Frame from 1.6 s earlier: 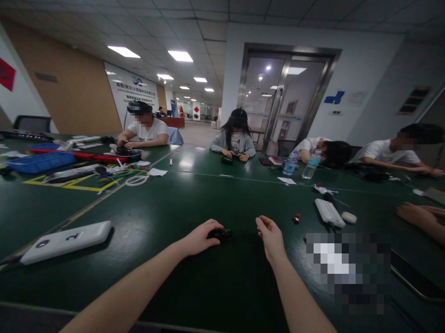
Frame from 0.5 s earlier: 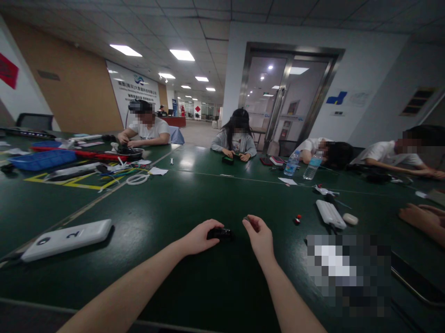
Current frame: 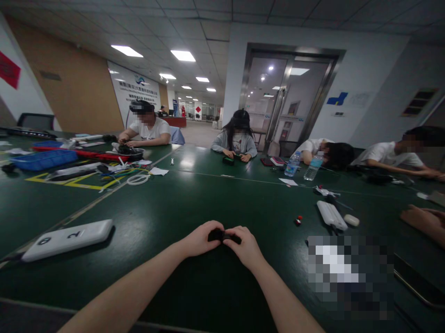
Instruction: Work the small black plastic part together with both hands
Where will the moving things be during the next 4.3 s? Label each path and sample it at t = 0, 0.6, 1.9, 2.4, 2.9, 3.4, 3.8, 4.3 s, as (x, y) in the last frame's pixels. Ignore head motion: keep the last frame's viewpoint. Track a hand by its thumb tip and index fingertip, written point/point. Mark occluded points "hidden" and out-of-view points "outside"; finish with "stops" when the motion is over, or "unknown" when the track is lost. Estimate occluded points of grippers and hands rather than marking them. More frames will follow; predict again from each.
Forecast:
small black plastic part: (220, 236) (220, 238) (212, 219) (152, 202) (150, 203) (153, 202) stops
left hand: (218, 244)/(224, 233) (219, 245)/(226, 240) (207, 227)/(216, 223) (152, 204)/(151, 200) (147, 203)/(148, 200) (149, 202)/(150, 199) stops
right hand: (226, 240)/(223, 235) (226, 242)/(222, 237) (232, 237)/(230, 239) (252, 226)/(250, 229) (252, 226)/(250, 228) (255, 223)/(251, 226) stops

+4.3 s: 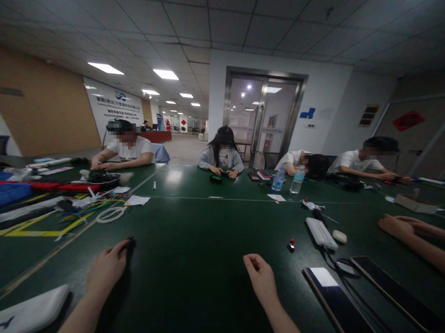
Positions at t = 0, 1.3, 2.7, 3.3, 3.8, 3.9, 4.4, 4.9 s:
small black plastic part: (130, 243) (129, 245) (129, 244) (209, 267) stops
left hand: (124, 246)/(127, 241) (124, 248)/(125, 241) (132, 246)/(133, 241) (205, 274)/(208, 247) (205, 275)/(209, 252) (204, 275)/(209, 253) (205, 277)/(211, 260) (205, 278)/(212, 261)
right hand: (245, 256)/(242, 260) (252, 249)/(249, 261) unknown

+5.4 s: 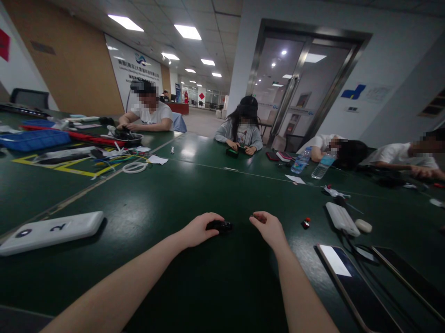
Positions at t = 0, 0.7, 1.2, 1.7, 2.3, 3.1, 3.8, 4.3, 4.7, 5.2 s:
small black plastic part: (220, 226) (219, 226) (218, 227) (207, 210) (152, 192) stops
left hand: (216, 232)/(224, 221) (217, 233)/(222, 223) (217, 233)/(222, 228) (198, 216)/(209, 212) (152, 192)/(150, 189) stops
right hand: (251, 219)/(252, 215) (225, 230)/(224, 224) (224, 234)/(221, 228) (232, 228)/(230, 220) (241, 223)/(237, 220) stops

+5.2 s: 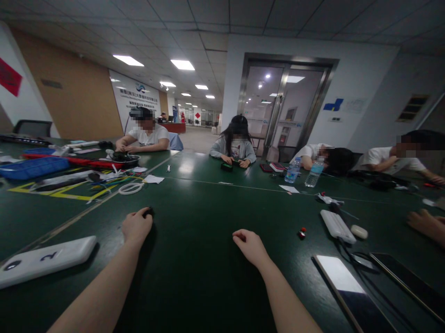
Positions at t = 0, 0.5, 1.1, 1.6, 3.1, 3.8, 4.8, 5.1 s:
small black plastic part: (149, 212) (149, 212) (137, 215) (215, 241) (216, 251) stops
left hand: (148, 214)/(148, 209) (149, 211)/(147, 209) (136, 216)/(137, 212) (210, 246)/(213, 223) (213, 259)/(221, 244) (213, 260)/(222, 243) (213, 261)/(220, 247) (213, 261)/(221, 254)
right hand: (235, 239)/(232, 235) (235, 239)/(232, 235) (240, 233)/(237, 230) (239, 238)/(235, 233) (248, 234)/(249, 230) (246, 240)/(246, 233) (222, 260)/(217, 253) (222, 261)/(217, 254)

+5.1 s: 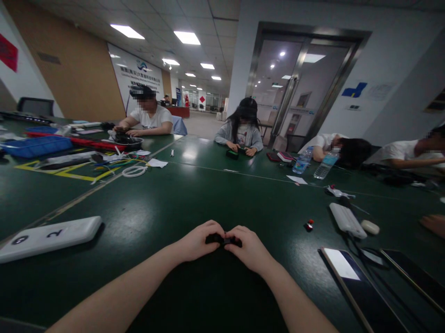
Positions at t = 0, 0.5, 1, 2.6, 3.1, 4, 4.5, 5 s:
small black plastic part: (219, 239) (218, 232) (153, 198) (151, 198) stops
left hand: (217, 247)/(226, 241) (214, 242)/(227, 240) (154, 199)/(154, 194) (150, 199)/(148, 194) (150, 199)/(145, 194) stops
right hand: (226, 248)/(222, 240) (228, 245)/(222, 238) (247, 227)/(243, 223) stops

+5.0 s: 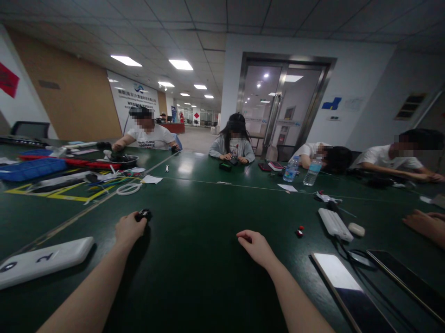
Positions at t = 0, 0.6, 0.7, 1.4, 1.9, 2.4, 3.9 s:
small black plastic part: (143, 216) (144, 216) (144, 216) (144, 216) (144, 215) (145, 216) (216, 252)
left hand: (143, 216)/(137, 214) (144, 217)/(138, 214) (144, 217)/(138, 214) (145, 217)/(139, 214) (145, 217)/(138, 214) (146, 216)/(139, 214) (214, 262)/(222, 245)

